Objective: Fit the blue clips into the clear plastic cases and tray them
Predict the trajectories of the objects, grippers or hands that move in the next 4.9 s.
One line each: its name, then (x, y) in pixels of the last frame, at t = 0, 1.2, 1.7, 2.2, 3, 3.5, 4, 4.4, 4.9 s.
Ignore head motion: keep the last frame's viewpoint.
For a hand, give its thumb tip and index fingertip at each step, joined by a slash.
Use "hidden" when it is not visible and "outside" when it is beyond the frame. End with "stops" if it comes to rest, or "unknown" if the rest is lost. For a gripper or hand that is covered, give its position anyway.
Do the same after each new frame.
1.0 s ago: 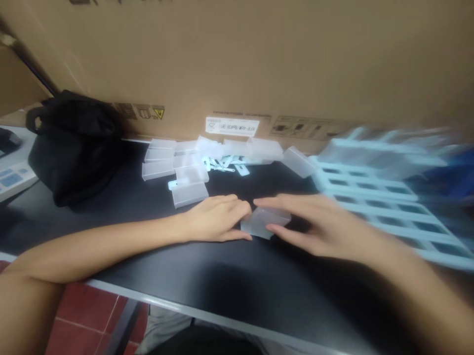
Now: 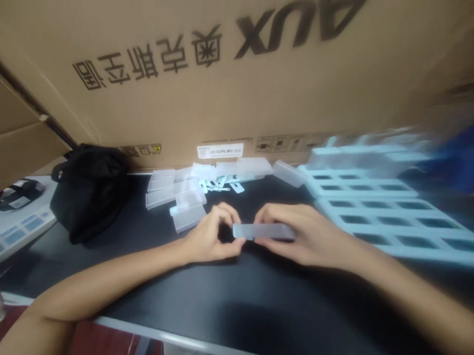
clear plastic case: (264, 232) (248, 250) (247, 232) (234, 225) (236, 216) (359, 167) (370, 163) (376, 162) (377, 161)
blue slotted cap: (237, 231) (235, 250) (253, 243) (240, 215) (236, 205) (356, 152) (366, 152) (373, 151) (374, 152)
blue clip stick: hidden hidden (231, 183) (265, 187) (236, 197) hidden hidden hidden hidden
left hand: (243, 243)/(228, 227) (246, 262)/(254, 258) (245, 249)/(247, 236) (237, 232)/(236, 219) (244, 241)/(237, 193) (249, 256)/(259, 219) (245, 255)/(258, 225) (245, 254)/(257, 227) (244, 253)/(256, 230)
right hand: (259, 236)/(267, 238) (241, 187)/(238, 189) (235, 186)/(233, 187) (262, 189)/(263, 184) (222, 217)/(224, 196) (337, 155)/(351, 149) (346, 159)/(346, 155) (354, 153)/(356, 157) (354, 158)/(364, 161)

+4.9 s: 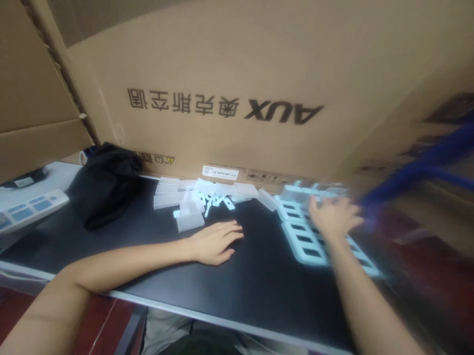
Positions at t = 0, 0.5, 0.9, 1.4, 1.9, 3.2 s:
clear plastic case: (267, 200) (267, 198) (274, 202) (271, 211) (260, 228) (235, 228)
blue slotted cap: (229, 203) (230, 203) (236, 212) (247, 234) (250, 240) (236, 225)
left hand: (233, 253)/(243, 237) (235, 232)/(235, 216) (240, 232)/(238, 219) (236, 233)/(242, 233) (239, 243)/(242, 237) (240, 233)/(235, 215)
right hand: (313, 197)/(320, 200) (268, 199)/(276, 192) (275, 205)/(275, 199) (275, 216)/(269, 203) (271, 229)/(258, 214) (267, 203)/(263, 194)

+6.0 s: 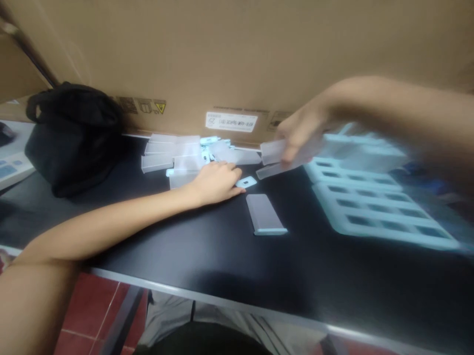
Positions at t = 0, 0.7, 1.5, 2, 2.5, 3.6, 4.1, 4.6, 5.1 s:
clear plastic case: (275, 169) (261, 173) (257, 165) (253, 170) (255, 176) (250, 174) (248, 146) (228, 189) (227, 217)
blue slotted cap: (247, 182) (249, 184) (250, 184) (251, 185) hidden (247, 186) (227, 142) (232, 178) (229, 212)
clear plastic case: (277, 151) (256, 155) (263, 148) (283, 149) (288, 167) (292, 171) stops
left hand: (242, 189)/(233, 181) (243, 187)/(237, 175) (243, 183)/(243, 161) (243, 187)/(243, 176) (245, 190)/(240, 185) (241, 192)/(237, 186) (234, 150)/(235, 142) (241, 192)/(248, 168) (234, 228)/(244, 215)
right hand: (260, 135)/(283, 146) (241, 137)/(265, 146) (234, 138)/(255, 149) (268, 159)/(278, 163) (255, 146)/(267, 144) (264, 178)/(253, 173) (253, 159)/(245, 147) (228, 161)/(220, 161) (221, 169)/(220, 174)

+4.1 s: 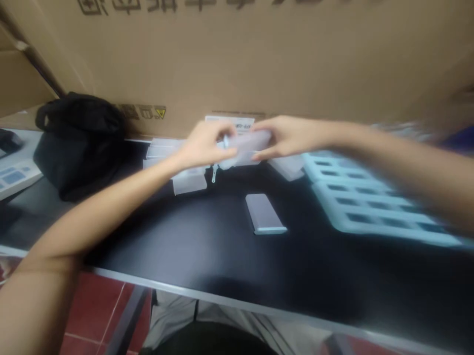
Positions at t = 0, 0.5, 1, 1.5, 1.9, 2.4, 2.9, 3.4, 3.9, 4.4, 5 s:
clear plastic case: (264, 213) (264, 213) (264, 213) (264, 213) (264, 213) (264, 213) (264, 213) (258, 213) (253, 210) stops
blue slotted cap: (270, 230) (270, 230) (270, 230) (270, 230) (270, 230) (270, 230) (270, 230) (263, 229) (252, 224) stops
clear plastic case: (246, 148) (228, 189) (227, 216) (225, 213) (223, 200) (220, 195) (219, 191) (211, 197) (221, 202) (218, 200) (208, 204)
blue slotted cap: (224, 144) (230, 179) (228, 211) (226, 206) (224, 193) (221, 186) (219, 182) (216, 184) (224, 195) (222, 191) (213, 192)
blue clip stick: (214, 174) (214, 174) (214, 174) (219, 176) (231, 163) (230, 180) (216, 174) (214, 177) (223, 194) (219, 190) (203, 200)
left hand: (232, 151)/(232, 144) (239, 191)/(245, 168) (234, 227)/(243, 214) (238, 219)/(243, 213) (236, 206)/(237, 200) (232, 200)/(231, 193) (234, 196)/(229, 188) (219, 175)/(229, 184) (225, 189)/(233, 196) (225, 189)/(233, 196) (217, 185)/(228, 192)
right hand: (250, 160)/(243, 148) (227, 163)/(220, 163) (220, 171)/(220, 176) (225, 173)/(228, 175) (226, 161)/(226, 163) (235, 178)/(238, 187) (227, 176)/(221, 165) (252, 237)/(266, 219) (236, 155)/(240, 162) (234, 156)/(232, 152) (233, 143)/(227, 143)

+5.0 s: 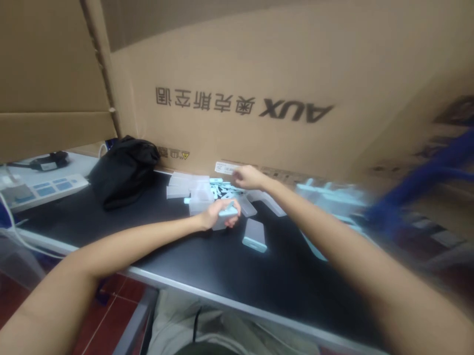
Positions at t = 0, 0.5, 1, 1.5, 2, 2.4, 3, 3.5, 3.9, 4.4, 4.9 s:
clear plastic case: (255, 235) (255, 235) (255, 235) (255, 239) (251, 237) (252, 240) (246, 240) (244, 241) (241, 221) (244, 213) (241, 212)
blue slotted cap: (255, 246) (255, 246) (255, 246) (258, 250) (262, 246) (262, 246) (252, 245) (250, 244) (248, 222) (248, 206) (244, 205)
clear plastic case: (223, 221) (261, 204) (352, 202) (321, 201) (313, 197) (316, 200) hidden hidden hidden hidden hidden
blue slotted cap: (228, 212) (261, 194) (350, 192) (318, 190) (310, 188) (313, 190) hidden hidden hidden hidden hidden
blue clip stick: (230, 207) (263, 188) (353, 187) (329, 184) (312, 182) (313, 182) hidden hidden hidden hidden hidden
blue clip stick: hidden hidden hidden hidden hidden hidden hidden (227, 197) (232, 194) (250, 169) (248, 197)
left hand: (233, 206)/(238, 214) (263, 187)/(262, 185) (302, 182)/(300, 178) (241, 240)/(260, 241) (256, 259)/(250, 232) (258, 265)/(266, 233) (249, 259)/(257, 238) (246, 257)/(256, 237) (253, 232)/(253, 222) (249, 222)/(245, 208) (249, 224)/(243, 213)
right hand: (240, 182)/(235, 181) (255, 204)/(258, 180) (330, 191)/(342, 185) (306, 190)/(322, 187) (303, 189)/(313, 190) (305, 196)/(314, 196) (269, 190)/(275, 189) (235, 201)/(227, 195) (226, 196)/(230, 193) (249, 167)/(250, 171) (245, 202)/(254, 204)

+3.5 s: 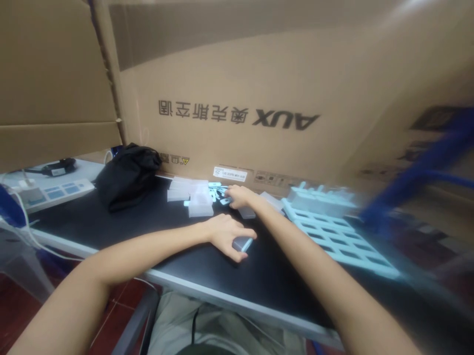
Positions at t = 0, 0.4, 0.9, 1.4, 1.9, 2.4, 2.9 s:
clear plastic case: (241, 242) (238, 222) (241, 215) (238, 215) (233, 214) (292, 197) (373, 222)
blue slotted cap: (247, 245) (244, 223) (244, 208) (241, 208) (233, 205) (292, 186) (371, 210)
blue clip stick: (225, 200) (230, 198) (245, 174) (243, 199) (236, 200) (298, 180) hidden
left hand: (242, 257)/(252, 237) (248, 232)/(249, 223) (245, 223)/(242, 210) (245, 225)/(240, 216) (237, 224)/(235, 220) (246, 239)/(251, 215) (242, 232)/(252, 219)
right hand: (232, 204)/(225, 199) (224, 200)/(228, 197) (244, 171)/(245, 175) (240, 202)/(248, 205) (228, 214)/(239, 201) (279, 188)/(289, 178) (350, 213)/(371, 211)

